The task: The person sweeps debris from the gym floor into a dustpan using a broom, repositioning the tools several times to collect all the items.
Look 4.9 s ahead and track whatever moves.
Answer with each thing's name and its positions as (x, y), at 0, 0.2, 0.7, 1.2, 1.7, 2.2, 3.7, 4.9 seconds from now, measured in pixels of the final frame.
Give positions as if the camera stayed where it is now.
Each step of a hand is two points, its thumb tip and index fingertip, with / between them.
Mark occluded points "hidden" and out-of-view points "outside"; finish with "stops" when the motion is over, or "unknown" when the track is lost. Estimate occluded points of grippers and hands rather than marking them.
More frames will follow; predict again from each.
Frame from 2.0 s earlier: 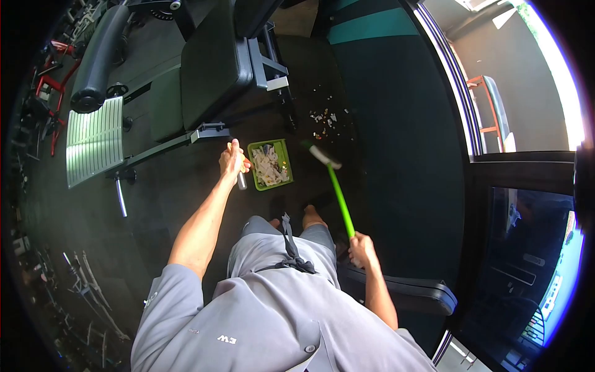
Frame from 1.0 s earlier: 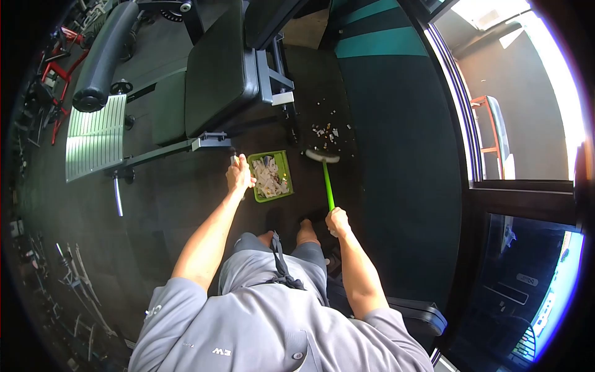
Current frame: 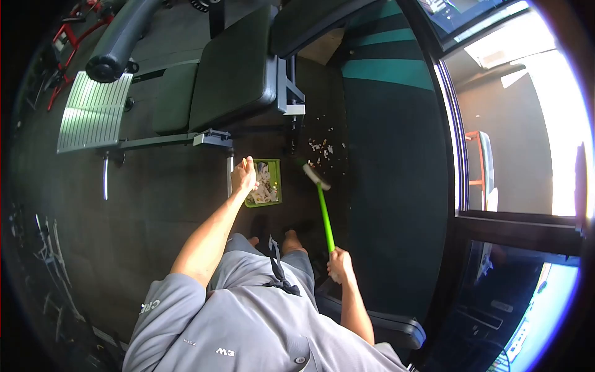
green broom: (324, 208) (340, 197) (354, 176) (355, 122) (368, 147) (372, 125) (367, 136) (370, 168)
green dustpan with orange handle: (262, 182) (264, 184) (283, 167) (308, 146) (312, 145) (310, 148) (307, 151) (295, 168)
left hand: (250, 157)/(253, 167) (250, 155)/(252, 165) (251, 154)/(254, 167) (262, 150)/(264, 162) (266, 147)/(269, 161) (261, 148)/(264, 161) (264, 147)/(265, 160) (252, 158)/(254, 171)
right hand: (333, 251)/(329, 255) (335, 249)/(337, 253) (358, 233)/(360, 234) (363, 152)/(362, 151) (386, 188)/(384, 189) (388, 150)/(387, 155) (390, 162)/(386, 165) (386, 202)/(381, 207)

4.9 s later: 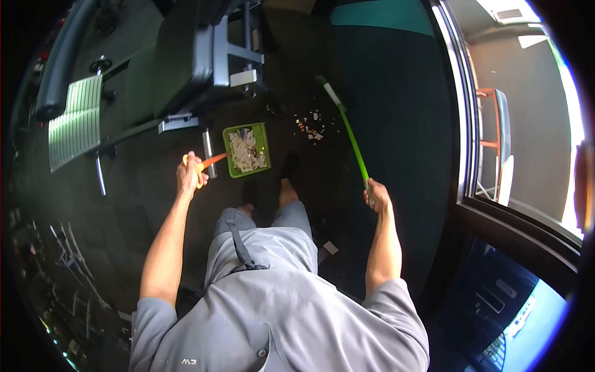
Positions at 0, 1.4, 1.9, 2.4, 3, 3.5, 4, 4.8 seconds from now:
green broom: (351, 136) (335, 183) (320, 200) (266, 210) (278, 200) (278, 206) (284, 202) (301, 201)
green dustpan with orange handle: (245, 150) (263, 161) (232, 166) (224, 171) (214, 174) (207, 175) (211, 172) (243, 168)
left hand: (191, 151)/(199, 162) (215, 149)/(223, 160) (194, 147)/(204, 159) (204, 144)/(212, 154) (196, 148)/(206, 157) (192, 148)/(202, 162) (188, 149)/(199, 158) (213, 139)/(219, 155)
right hand: (371, 178)/(365, 183) (333, 226)/(329, 230) (323, 253)/(319, 254) (271, 252)/(268, 254) (278, 239)/(277, 241) (287, 256)/(285, 258) (291, 253)/(290, 251) (305, 256)/(304, 251)

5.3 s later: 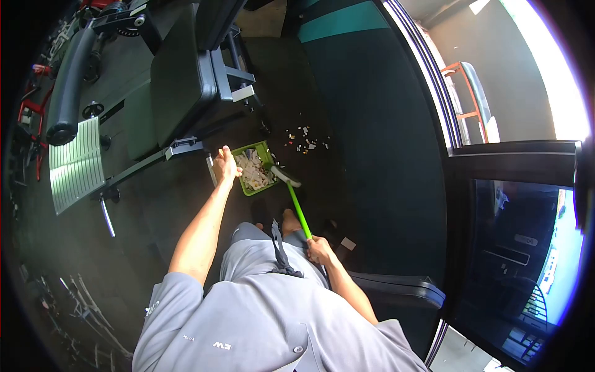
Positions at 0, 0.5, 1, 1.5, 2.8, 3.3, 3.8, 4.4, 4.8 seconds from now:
green broom: (296, 201) (307, 189) (292, 192) (278, 199) (331, 197) (336, 134) (340, 137) (344, 120) (340, 117)
green dustpan with orange handle: (254, 168) (239, 173) (232, 173) (236, 172) (245, 177) (266, 164) (277, 150) (280, 147) (282, 149)
left hand: (225, 144)/(233, 159) (208, 152)/(217, 166) (213, 148)/(220, 158) (214, 147)/(222, 160) (181, 211)/(193, 214) (212, 183)/(223, 190) (224, 160)/(233, 168) stops
right hand: (309, 238)/(307, 240) (313, 227)/(312, 231) (311, 236)/(308, 237) (301, 241)/(298, 242) (342, 267)/(344, 269) (347, 172)/(348, 178) (366, 166)/(364, 171) (369, 142)/(365, 144) (361, 139)/(359, 146)

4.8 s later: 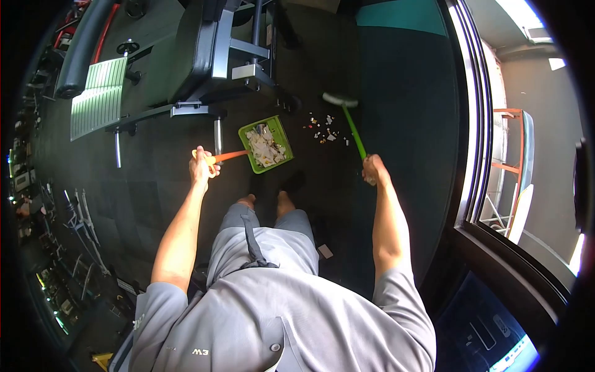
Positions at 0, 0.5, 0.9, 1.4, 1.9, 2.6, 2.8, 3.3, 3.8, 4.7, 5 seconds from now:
green broom: (351, 125) (354, 145) (329, 174) (342, 182) (297, 196) (261, 215) (279, 217) (270, 215) (293, 214) (262, 212) (279, 223)
green dustpan with orange handle: (265, 145) (261, 148) (264, 153) (260, 157) (232, 162) (217, 169) (218, 169) (228, 171) (235, 173) (238, 175) (228, 173)
left hand: (200, 145)/(208, 154) (201, 144)/(210, 154) (201, 148)/(209, 156) (196, 144)/(205, 154) (184, 141)/(193, 153) (188, 142)/(197, 153) (188, 143)/(197, 154) (190, 141)/(197, 152) (190, 141)/(197, 152) (193, 141)/(200, 152) (188, 143)/(195, 153)
right hand: (366, 158)/(362, 165) (375, 190)/(372, 184) (330, 219)/(327, 221) (336, 222)/(330, 221) (294, 247)/(292, 240) (259, 261)/(258, 256) (272, 262)/(267, 262) (263, 253)/(259, 252) (273, 240)/(270, 243) (255, 245)/(255, 244) (270, 270)/(272, 263)

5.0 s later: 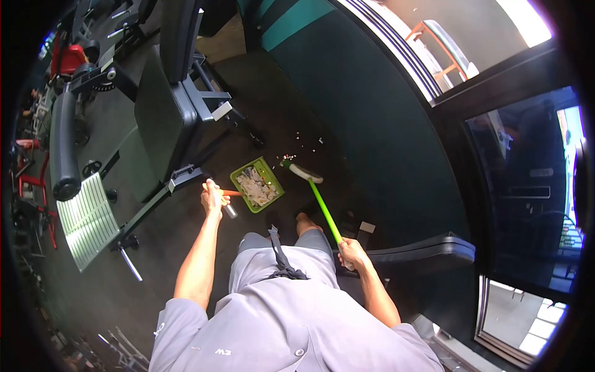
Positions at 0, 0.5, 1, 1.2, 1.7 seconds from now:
green broom: (320, 200) (308, 188) (301, 183) (299, 169) (295, 192)
green dustpan with orange handle: (256, 185) (252, 182) (236, 183) (236, 184) (231, 189)
right hand: (341, 243)/(337, 239) (317, 223)/(317, 226) (336, 221)/(331, 223) (321, 200)/(319, 206) (336, 228)/(332, 227)

